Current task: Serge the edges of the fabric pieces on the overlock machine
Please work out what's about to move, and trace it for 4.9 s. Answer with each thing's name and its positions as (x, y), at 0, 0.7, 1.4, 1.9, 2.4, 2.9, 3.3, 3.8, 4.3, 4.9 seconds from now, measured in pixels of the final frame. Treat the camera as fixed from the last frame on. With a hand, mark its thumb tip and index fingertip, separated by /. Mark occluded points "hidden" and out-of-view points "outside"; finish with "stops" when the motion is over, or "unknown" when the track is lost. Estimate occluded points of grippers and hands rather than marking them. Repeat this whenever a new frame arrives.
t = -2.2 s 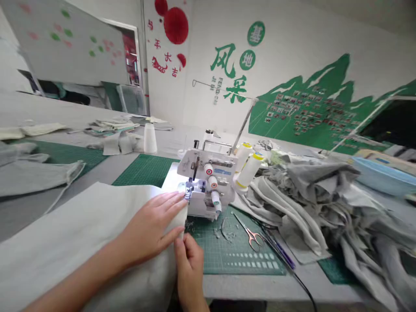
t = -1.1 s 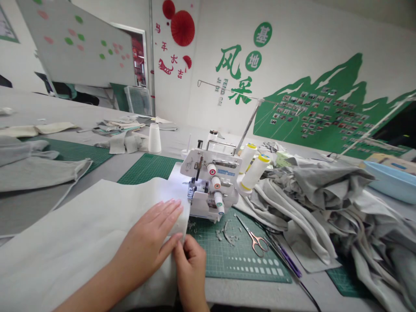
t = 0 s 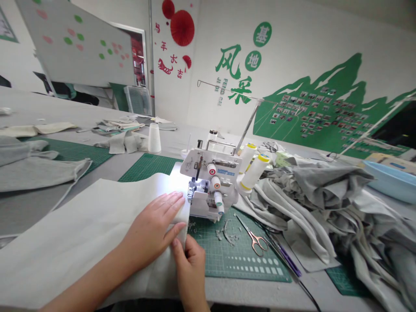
light gray fabric piece: (105, 229) (106, 228) (104, 229) (102, 227) (97, 231) (98, 231) (97, 231) (99, 230) (102, 228) (105, 224)
left hand: (182, 222)/(186, 200) (178, 269)/(178, 226) (184, 242)/(186, 210) unknown
right hand: (174, 239)/(176, 257) (166, 243)/(162, 254) (169, 242)/(157, 253) (167, 243)/(156, 264) (163, 244)/(157, 265) (162, 244)/(154, 258) (164, 245)/(158, 262) (167, 241)/(157, 256) (169, 241)/(158, 253) (170, 238)/(155, 272)

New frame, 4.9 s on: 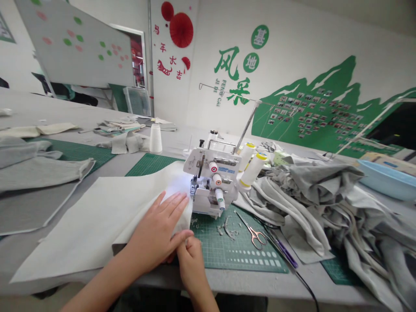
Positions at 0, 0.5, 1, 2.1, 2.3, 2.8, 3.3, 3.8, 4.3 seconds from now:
light gray fabric piece: (117, 217) (118, 215) (121, 211) (125, 206) (127, 204) (127, 202) stops
left hand: (188, 228)/(190, 199) (185, 252)/(191, 216) (185, 241)/(191, 208) (180, 230)/(189, 208) (182, 228)/(189, 206) (182, 223)/(190, 201) (186, 219)/(190, 196) (191, 218)/(190, 191) (196, 221)/(190, 190)
right hand: (177, 230)/(163, 261) (172, 231)/(165, 250) (183, 231)/(187, 226) (186, 228)/(196, 212) (185, 229)/(191, 214) (183, 226)/(180, 222) (182, 228)/(175, 227) (182, 230)/(176, 240) (165, 241)/(158, 233)

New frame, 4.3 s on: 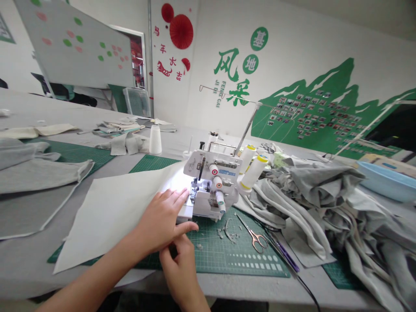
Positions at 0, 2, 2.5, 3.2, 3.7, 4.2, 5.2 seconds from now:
light gray fabric piece: (126, 204) (130, 228) (127, 229) (127, 230) (130, 241) (133, 254) (131, 254)
left hand: (197, 225)/(190, 193) (204, 145)/(204, 156) (186, 183)/(188, 184) (181, 200)/(192, 199) (183, 207)/(192, 200) (184, 214)/(192, 201) (182, 214)/(193, 202)
right hand: (165, 246)/(157, 238) (155, 231)/(153, 223) (159, 230)/(156, 223) (157, 232)/(152, 230) (174, 241)/(172, 244) (189, 245)/(187, 249) (187, 232)/(187, 210)

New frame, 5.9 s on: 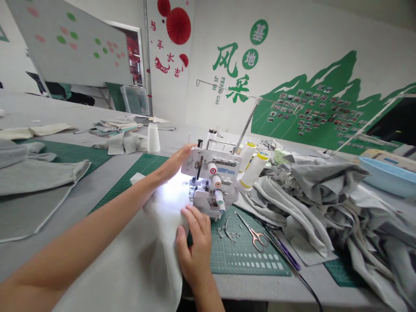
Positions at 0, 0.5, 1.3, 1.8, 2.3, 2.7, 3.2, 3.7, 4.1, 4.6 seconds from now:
light gray fabric piece: (130, 253) (128, 254) (126, 256) (126, 257) (126, 256) (126, 255) (125, 249) (123, 246) (124, 243) (124, 240)
left hand: (188, 144)/(199, 146) (191, 152)/(187, 149) (178, 225)/(188, 211) (177, 222)/(187, 211) (178, 221)/(187, 210) (178, 218)/(187, 207) (175, 240)/(186, 220) (175, 237)/(187, 214) (179, 234)/(188, 209) (183, 226)/(189, 203)
right hand: (184, 228)/(181, 211) (185, 229)/(182, 211) (168, 256)/(165, 258) (163, 264)/(162, 271) (163, 266)/(163, 272) (165, 267)/(164, 270) (167, 260)/(170, 276) (168, 260)/(170, 272) (169, 259)/(169, 269) (170, 260)/(166, 264)

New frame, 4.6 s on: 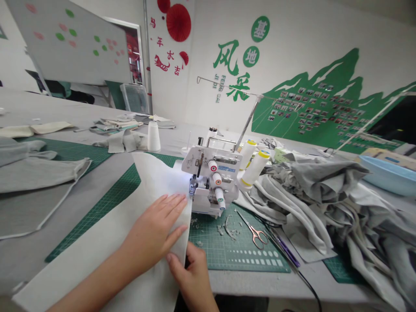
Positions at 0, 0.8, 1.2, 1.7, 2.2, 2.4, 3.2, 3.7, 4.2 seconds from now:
light gray fabric piece: (125, 237) (127, 237) (125, 240) (125, 234) (127, 231) (128, 230) (131, 226) (133, 222) (135, 219)
left hand: (184, 223)/(190, 201) (185, 251)/(190, 217) (182, 241)/(190, 212) (186, 230)/(190, 205) (187, 226)/(191, 202) (185, 249)/(189, 216) (186, 237)/(190, 208) (189, 233)/(191, 205) (183, 259)/(187, 222)
right hand: (171, 257)/(167, 261) (168, 255)/(167, 264) (171, 257)/(174, 275) (168, 253)/(171, 268) (168, 247)/(164, 260) (166, 247)/(161, 261) (174, 248)/(178, 269) (174, 244)/(172, 266) (169, 246)/(164, 262)

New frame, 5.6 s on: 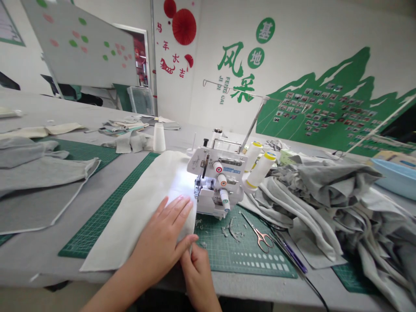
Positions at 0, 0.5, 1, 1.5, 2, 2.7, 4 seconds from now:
light gray fabric piece: (148, 207) (150, 204) (151, 203) (154, 198) (155, 194) (157, 191) (160, 187)
left hand: (194, 233)/(195, 204) (186, 243)/(193, 213) (186, 245)/(193, 213) (185, 235)/(193, 207) (185, 229)/(194, 205) (181, 236)/(193, 212) (186, 226)/(195, 205)
right hand: (182, 243)/(177, 268) (183, 243)/(172, 262) (178, 245)/(169, 257) (175, 247)/(170, 265) (173, 248)/(168, 263) stops

